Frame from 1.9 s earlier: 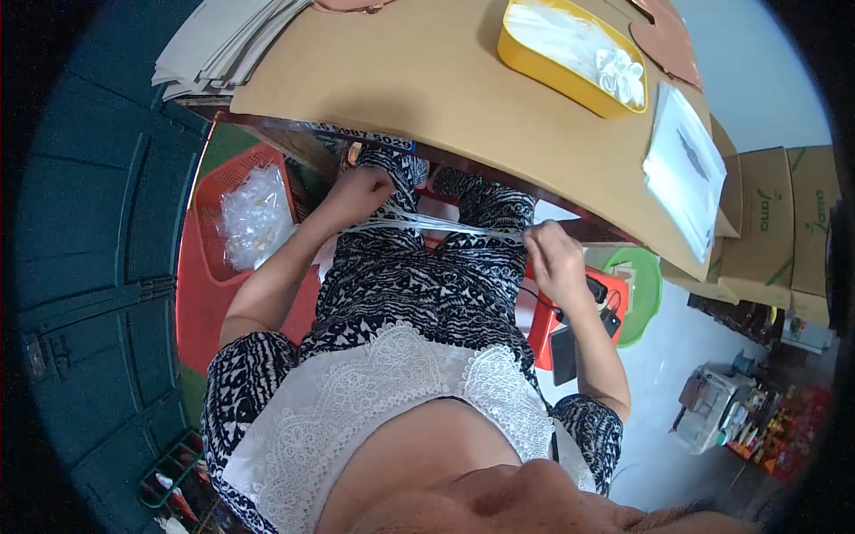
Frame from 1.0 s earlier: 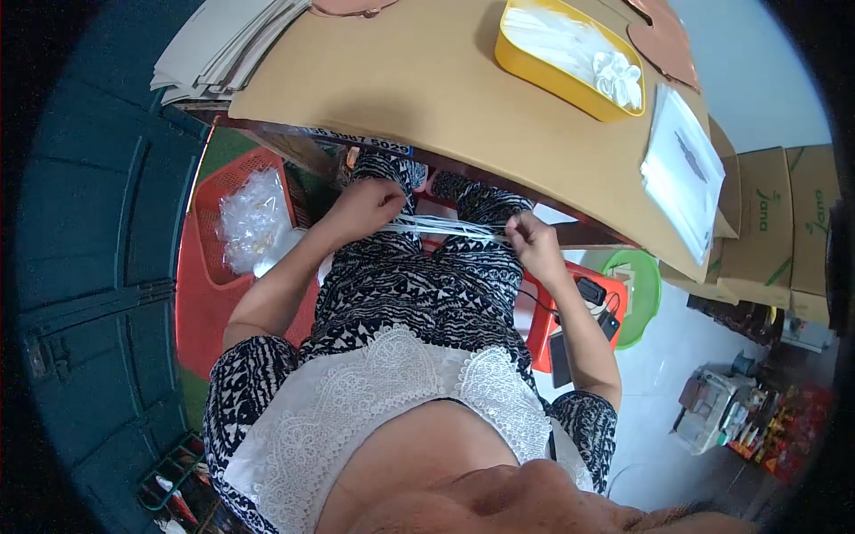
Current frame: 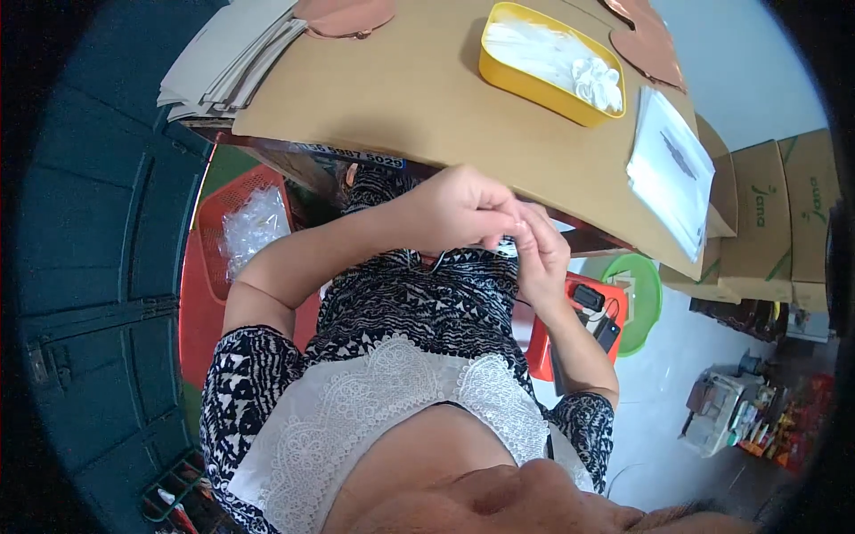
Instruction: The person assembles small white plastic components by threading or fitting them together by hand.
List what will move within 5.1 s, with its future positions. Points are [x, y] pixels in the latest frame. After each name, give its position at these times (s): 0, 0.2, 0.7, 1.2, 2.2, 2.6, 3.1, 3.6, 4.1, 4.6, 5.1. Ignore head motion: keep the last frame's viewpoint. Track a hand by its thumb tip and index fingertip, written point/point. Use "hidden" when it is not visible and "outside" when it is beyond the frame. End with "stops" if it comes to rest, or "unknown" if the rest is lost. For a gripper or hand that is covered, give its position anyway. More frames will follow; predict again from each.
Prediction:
white ribbon strip: [518, 223] [552, 211] [576, 190] [532, 239] [526, 253] [527, 255] [537, 197] [569, 200] [508, 268] [527, 191] [532, 219]
left hand: [505, 227]/[508, 236] [551, 193]/[564, 201] [557, 185]/[574, 182] [496, 240]/[504, 243] [500, 250]/[513, 253] [497, 246]/[515, 251] [485, 236]/[520, 217] [490, 242]/[547, 214] [477, 263]/[525, 241] [484, 235]/[532, 202] [489, 233]/[523, 226]
right hand: [517, 221]/[507, 213] [554, 221]/[513, 201] [559, 213]/[507, 163] [566, 202]/[553, 200] [543, 234]/[536, 232] [527, 234]/[523, 232] [536, 235]/[531, 233] [534, 229]/[530, 228] [546, 224]/[539, 223] [536, 225]/[527, 226] [538, 205]/[524, 203]

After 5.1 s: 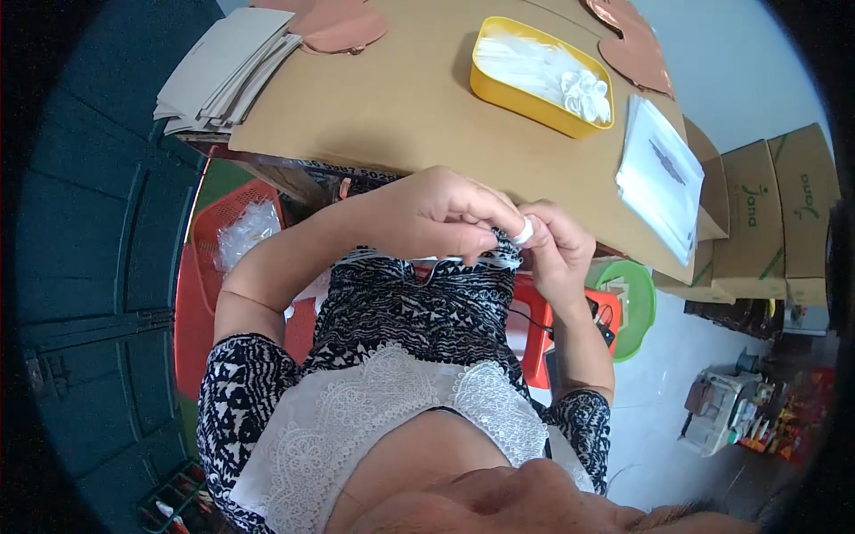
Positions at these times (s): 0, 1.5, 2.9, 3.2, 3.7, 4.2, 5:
white ribbon strip: [524, 231] [604, 99] hidden hidden hidden hidden hidden
white ribbon strip: hidden hidden [433, 250] [433, 248] [471, 249] [526, 214] [546, 216]
left hand: [482, 246]/[515, 238] [434, 209]/[460, 210] [395, 232]/[395, 240] [394, 233]/[395, 241] [464, 240]/[455, 245] [535, 185]/[539, 189] [513, 228]/[525, 229]
right hand: [529, 218]/[515, 215] [620, 108]/[619, 111] [475, 250]/[471, 241] [473, 246]/[474, 242] [476, 240]/[479, 235] [538, 215]/[507, 198] [525, 233]/[518, 239]

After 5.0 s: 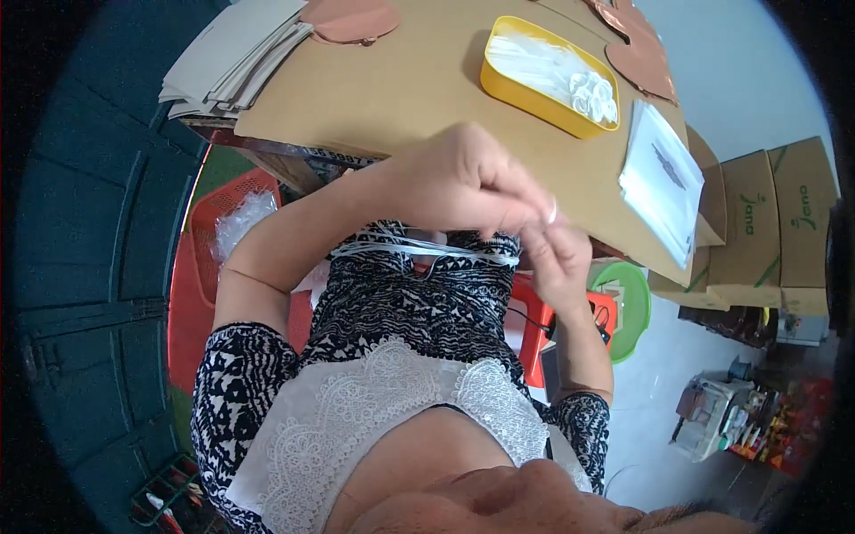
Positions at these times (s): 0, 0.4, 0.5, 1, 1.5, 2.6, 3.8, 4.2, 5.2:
white ribbon strip: [550, 211] [536, 185] [523, 236] [545, 212] [519, 244] [548, 184] [527, 192] [500, 211] [493, 220]
left hand: [518, 222]/[530, 223] [506, 223]/[516, 222] [501, 242]/[497, 243] [512, 226]/[525, 228] [494, 247]/[516, 240] [494, 246]/[531, 218] [500, 216]/[532, 194] [494, 219]/[498, 209] [464, 201]/[488, 206]
right hand: [529, 227]/[521, 234] [521, 238]/[516, 237] [534, 239]/[527, 236] [523, 233]/[520, 232] [542, 234]/[537, 232] [529, 235]/[524, 235] [519, 207]/[501, 208] [519, 210]/[510, 213] [513, 228]/[521, 227]

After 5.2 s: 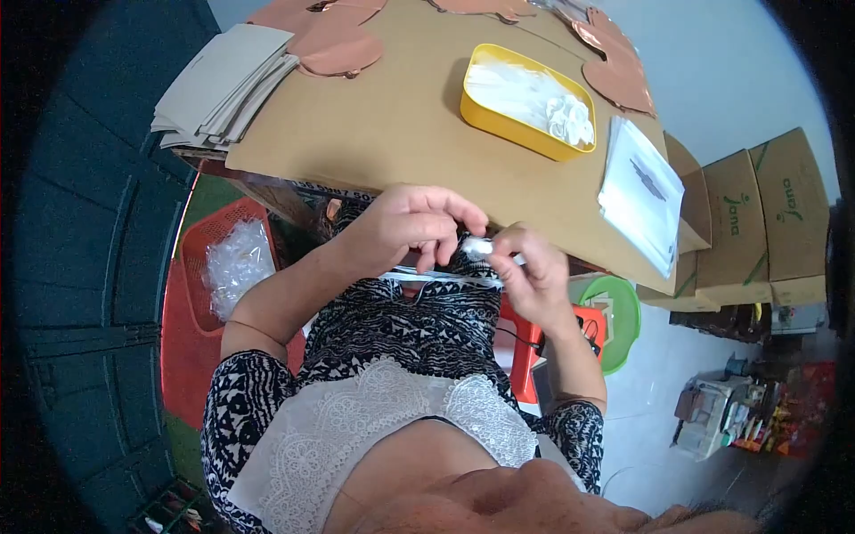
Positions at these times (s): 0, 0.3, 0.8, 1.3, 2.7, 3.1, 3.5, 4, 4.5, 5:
white ribbon strip: [477, 247] [608, 139] hidden hidden hidden hidden hidden hidden hidden hidden
white ribbon strip: hidden hidden hidden hidden [418, 255] [423, 248] [441, 256] [463, 262] [472, 263] [552, 232]
left hand: [449, 231]/[472, 233] [421, 239]/[438, 245] [407, 258]/[420, 264] [382, 254]/[387, 258] [334, 236]/[334, 236] [341, 213]/[341, 209] [407, 269]/[409, 266] [433, 264]/[428, 266] [446, 268]/[436, 270] [551, 219]/[552, 227]
right hand: [496, 253]/[504, 252] [612, 152]/[616, 155] [611, 121]/[605, 116] [573, 238]/[568, 233] [509, 280]/[511, 281] [513, 268]/[510, 269] [510, 268]/[511, 257] [515, 273]/[514, 268] [507, 278]/[502, 270] [576, 228]/[518, 195]

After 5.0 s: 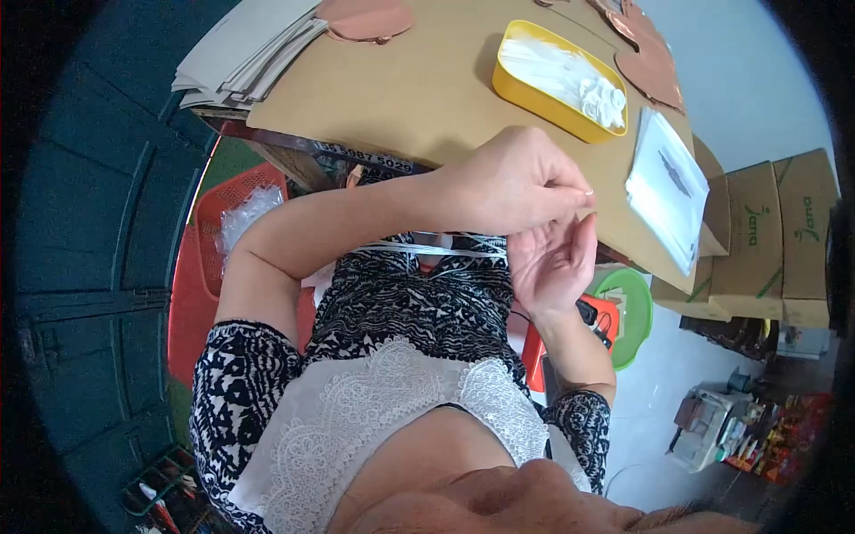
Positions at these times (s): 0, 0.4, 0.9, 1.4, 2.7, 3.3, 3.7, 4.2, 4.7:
white ribbon strip: [583, 211] [547, 207] [563, 254] [558, 186] [506, 257] [509, 248] [550, 235] [554, 200] [520, 184]
left hand: [583, 195]/[583, 205] [537, 196]/[535, 204] [530, 249]/[542, 251] [530, 205]/[541, 207] [485, 250]/[539, 240] [479, 237]/[529, 230] [489, 241]/[539, 233] [510, 221]/[549, 215] [508, 191]/[518, 182]
right hand: [606, 211]/[550, 170] [567, 207]/[549, 207] [561, 223]/[550, 227] [555, 248]/[544, 247] [558, 231]/[550, 230] [552, 222]/[545, 224] [537, 220]/[532, 220] [544, 209]/[529, 204] [531, 205]/[526, 197]

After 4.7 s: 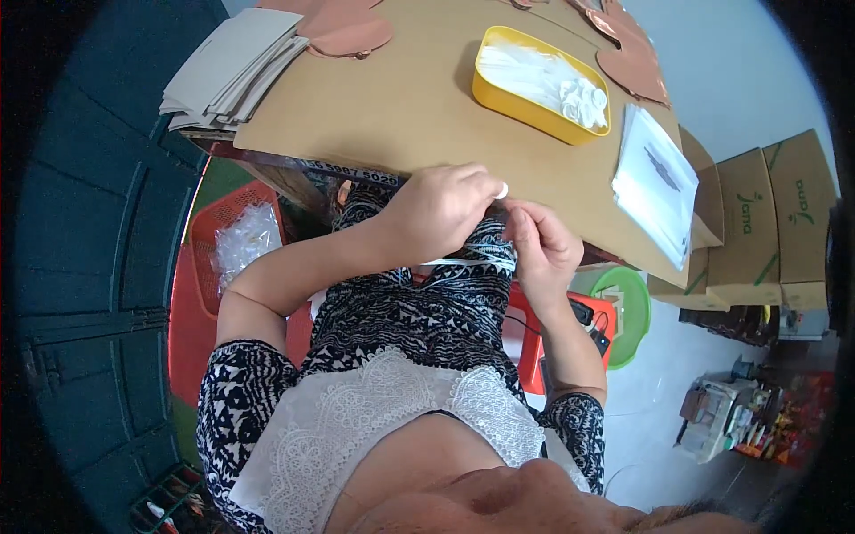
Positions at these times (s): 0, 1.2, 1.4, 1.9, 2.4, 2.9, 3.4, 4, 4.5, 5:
white ribbon strip: [501, 191] [484, 210] [486, 206] [477, 202] [471, 197] [490, 216] [491, 227] [623, 114] hidden hidden
left hand: [489, 200]/[499, 190] [479, 192]/[487, 198] [480, 195]/[486, 195] [468, 185]/[477, 188] [464, 193]/[466, 187] [476, 217]/[475, 214] [475, 236]/[474, 228] [463, 236]/[466, 239] [453, 243]/[453, 244] [414, 242]/[414, 246]
right hand: [514, 211]/[509, 204] [502, 212]/[512, 212] [498, 227]/[512, 201] [508, 224]/[508, 190] [484, 241]/[483, 231] [478, 236]/[478, 233] [489, 227]/[502, 227] [622, 125]/[622, 118] [606, 96]/[602, 84] [554, 249]/[552, 251]

